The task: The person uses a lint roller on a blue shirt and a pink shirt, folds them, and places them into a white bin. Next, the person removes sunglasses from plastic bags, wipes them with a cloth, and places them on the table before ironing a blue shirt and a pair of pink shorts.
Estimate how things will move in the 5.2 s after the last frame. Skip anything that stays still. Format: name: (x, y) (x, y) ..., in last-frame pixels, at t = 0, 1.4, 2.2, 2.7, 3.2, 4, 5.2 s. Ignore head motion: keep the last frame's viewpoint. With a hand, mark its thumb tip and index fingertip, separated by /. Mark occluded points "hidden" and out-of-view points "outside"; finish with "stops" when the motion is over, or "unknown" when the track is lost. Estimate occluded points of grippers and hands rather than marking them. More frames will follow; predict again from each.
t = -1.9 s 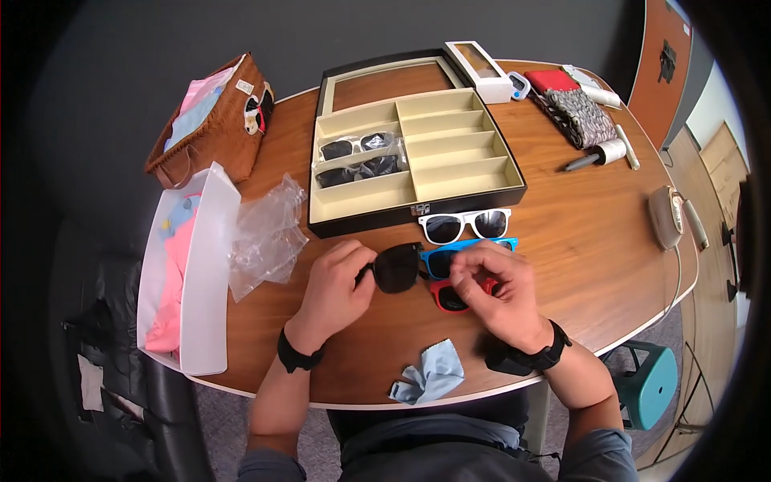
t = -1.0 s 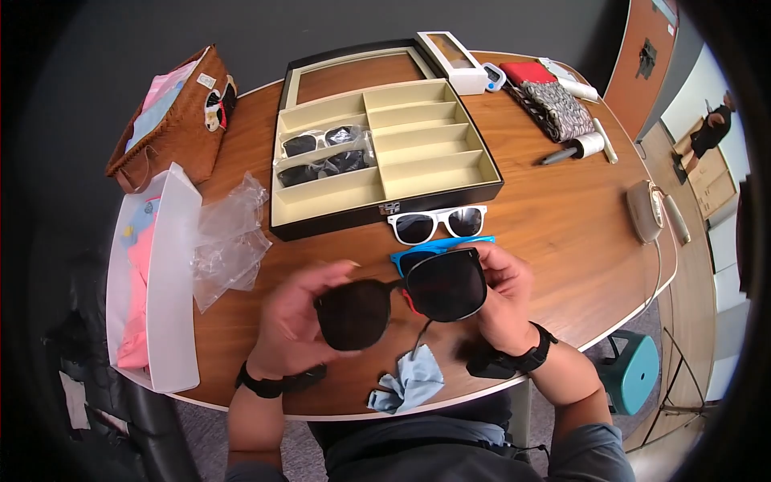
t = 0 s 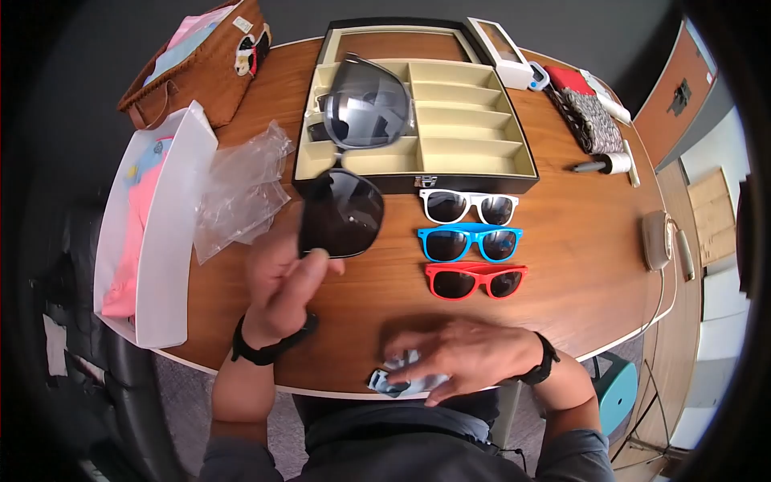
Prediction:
black sunglasses: (341, 160) (453, 281) (465, 277) (473, 264) (461, 280) (465, 287) (485, 299)
light blue cleaning cloth: (404, 376) (465, 263) (501, 211) (497, 202) (476, 240) (487, 254) (428, 270)
left hand: (308, 250)/(330, 246) (420, 343)/(395, 329) (421, 366)/(396, 346) (396, 313)/(376, 304) (382, 299)/(370, 295) (386, 316)/(373, 292) (404, 325)/(399, 293)
right hand: (430, 400)/(394, 377) (467, 291)/(471, 280) (497, 233)/(493, 221) (570, 254)/(534, 195) (579, 231)/(504, 231) (583, 229)/(524, 225) (447, 312)/(425, 282)

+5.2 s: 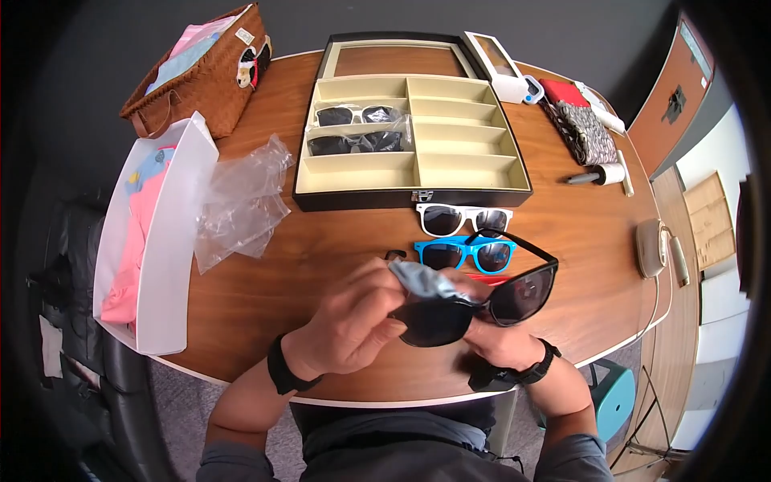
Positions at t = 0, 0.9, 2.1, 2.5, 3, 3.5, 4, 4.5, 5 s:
black sunglasses: (478, 308) (486, 291) (470, 274) (452, 248) (463, 262) (476, 287) (452, 268) (464, 278) (408, 276)
light blue cleaning cloth: (424, 282) (414, 302) (410, 311) (463, 305) (460, 317) (460, 336) (524, 245) (443, 304) (402, 362)
left hand: (401, 334)/(396, 304) (423, 351)/(392, 317) (426, 347)/(388, 319) (424, 329)/(396, 309) (428, 336)/(402, 315) (420, 345)/(382, 319) (389, 318)/(366, 306) (420, 339)/(388, 322) (375, 309)/(348, 300)
right hand: (442, 322)/(421, 294) (470, 340)/(429, 306) (453, 358)/(424, 318) (492, 316)/(449, 268) (489, 320)/(447, 276) (456, 327)/(448, 283) (546, 250)/(535, 227) (441, 334)/(434, 323) (415, 377)/(417, 361)

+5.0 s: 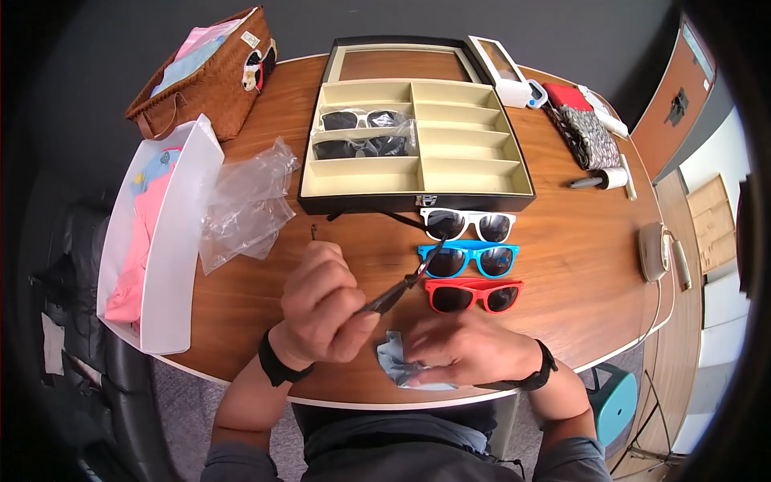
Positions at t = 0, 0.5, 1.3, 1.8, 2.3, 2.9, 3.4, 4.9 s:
black sunglasses: (412, 280) (415, 324) (410, 299) (413, 291) (424, 275) (441, 265) (428, 273) (373, 313)
clear plastic sleeve: (248, 182) (248, 182) (248, 182) (247, 185) (280, 188) (337, 229) (337, 257) (358, 301)
left hand: (379, 312)/(352, 302) (382, 366)/(357, 327) (340, 253)/(365, 239) (264, 205)/(286, 178) (287, 229)/(296, 213) (364, 279)/(362, 280) (372, 285)/(372, 286) (428, 339)/(427, 306)
right hand: (418, 379)/(420, 363) (426, 335)/(430, 279) (429, 326)/(438, 284) (432, 315)/(439, 280) (445, 300)/(452, 272) (472, 266)/(465, 276) (454, 276)/(446, 282) (414, 338)/(427, 321)

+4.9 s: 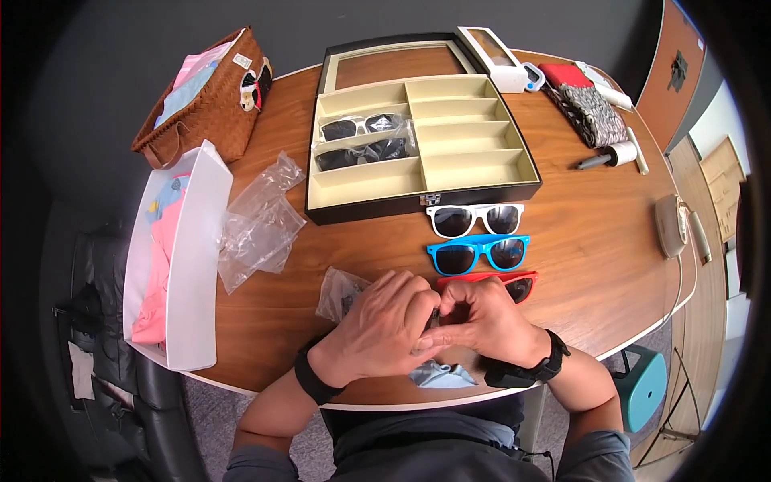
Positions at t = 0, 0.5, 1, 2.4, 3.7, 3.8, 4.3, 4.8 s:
black sunglasses: (385, 316) (401, 309) (350, 242) (364, 185) stops
clear plastic sleeve: (367, 306) (415, 309) (376, 239) (369, 184) stops
red sunglasses: (488, 284) (488, 284) (488, 284) (509, 299) (452, 284) (450, 277) (430, 244) (426, 269)
left hand: (441, 338)/(436, 306) (422, 320)/(422, 264) (404, 283)/(360, 230) (459, 313)/(466, 272) (407, 340)/(409, 279) (403, 314)/(397, 264) (341, 263)/(374, 238) (353, 275)/(358, 247)
right hand: (426, 338)/(439, 320) (440, 308)/(448, 324) (475, 270)/(468, 291) (517, 237)/(507, 267) (483, 274)/(481, 249) (488, 264)/(484, 245) (496, 262)/(480, 264) (498, 278)/(498, 255)

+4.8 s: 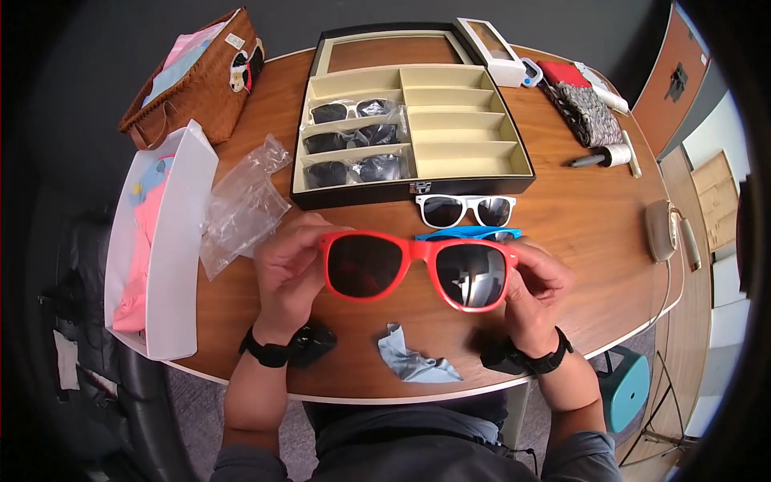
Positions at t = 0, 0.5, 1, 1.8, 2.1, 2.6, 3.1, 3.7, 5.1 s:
light blue cleaning cloth: (413, 360) (413, 360) (408, 358) (459, 255) (491, 229) (483, 233) (423, 282) (425, 276) (462, 288)
red sunglasses: (419, 259) (418, 224) (350, 172) (448, 243) (456, 249) (459, 255) (461, 252) (460, 258) (384, 293)
left hand: (339, 262)/(345, 233) (350, 238)/(362, 246) (347, 224)/(348, 258) (419, 302)/(408, 323) (420, 304)/(408, 322) (423, 310)/(410, 326) (423, 317)/(411, 330) (426, 309)/(419, 326) (314, 291)/(298, 303)
right hand: (490, 271)/(491, 248) (491, 244)/(478, 235) (422, 378)/(401, 362) (464, 272)/(458, 248) (492, 258)/(485, 231) (476, 264)/(471, 243) (436, 321)/(413, 300) (432, 322)/(409, 299) (474, 290)/(465, 274)

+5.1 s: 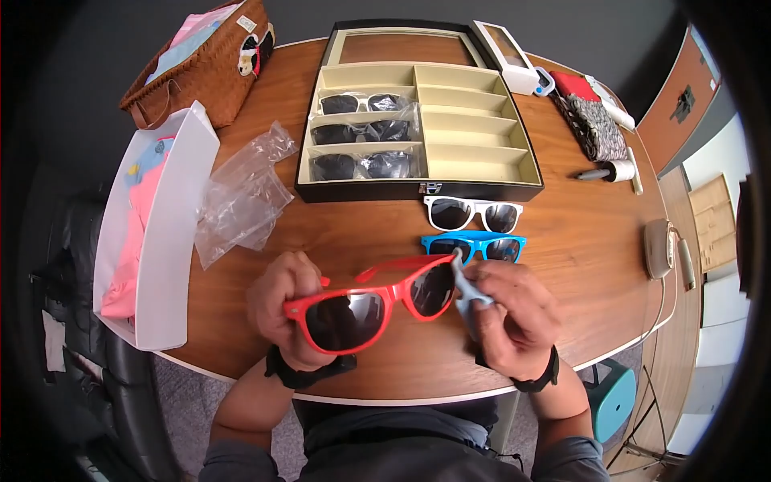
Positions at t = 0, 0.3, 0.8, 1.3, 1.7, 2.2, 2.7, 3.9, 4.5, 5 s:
light blue cleaning cloth: (466, 293) (429, 317) (442, 289) (423, 328) (433, 340) (434, 328) (452, 287) (425, 350) (425, 334) (425, 334)
red sunglasses: (396, 296) (413, 327) (403, 319) (405, 326) (417, 342) (420, 342) (413, 328) (419, 303) (412, 353) (443, 305)
left hand: (322, 291)/(302, 302) (367, 325)/(337, 345) (359, 357)/(324, 337) (392, 300)/(358, 331) (406, 305)/(372, 343) (393, 319)/(355, 348) (357, 310)/(326, 342) (421, 305)/(399, 326) (369, 362)/(344, 343) (387, 278)/(399, 228)
right hand: (484, 297)/(478, 281) (447, 330)/(428, 321) (445, 291)/(440, 272) (417, 370)/(413, 365) (422, 395)/(415, 391) (435, 355)/(431, 343) (452, 286)/(448, 269) (431, 372)/(427, 368) (418, 346)/(420, 279) (447, 313)/(455, 262)

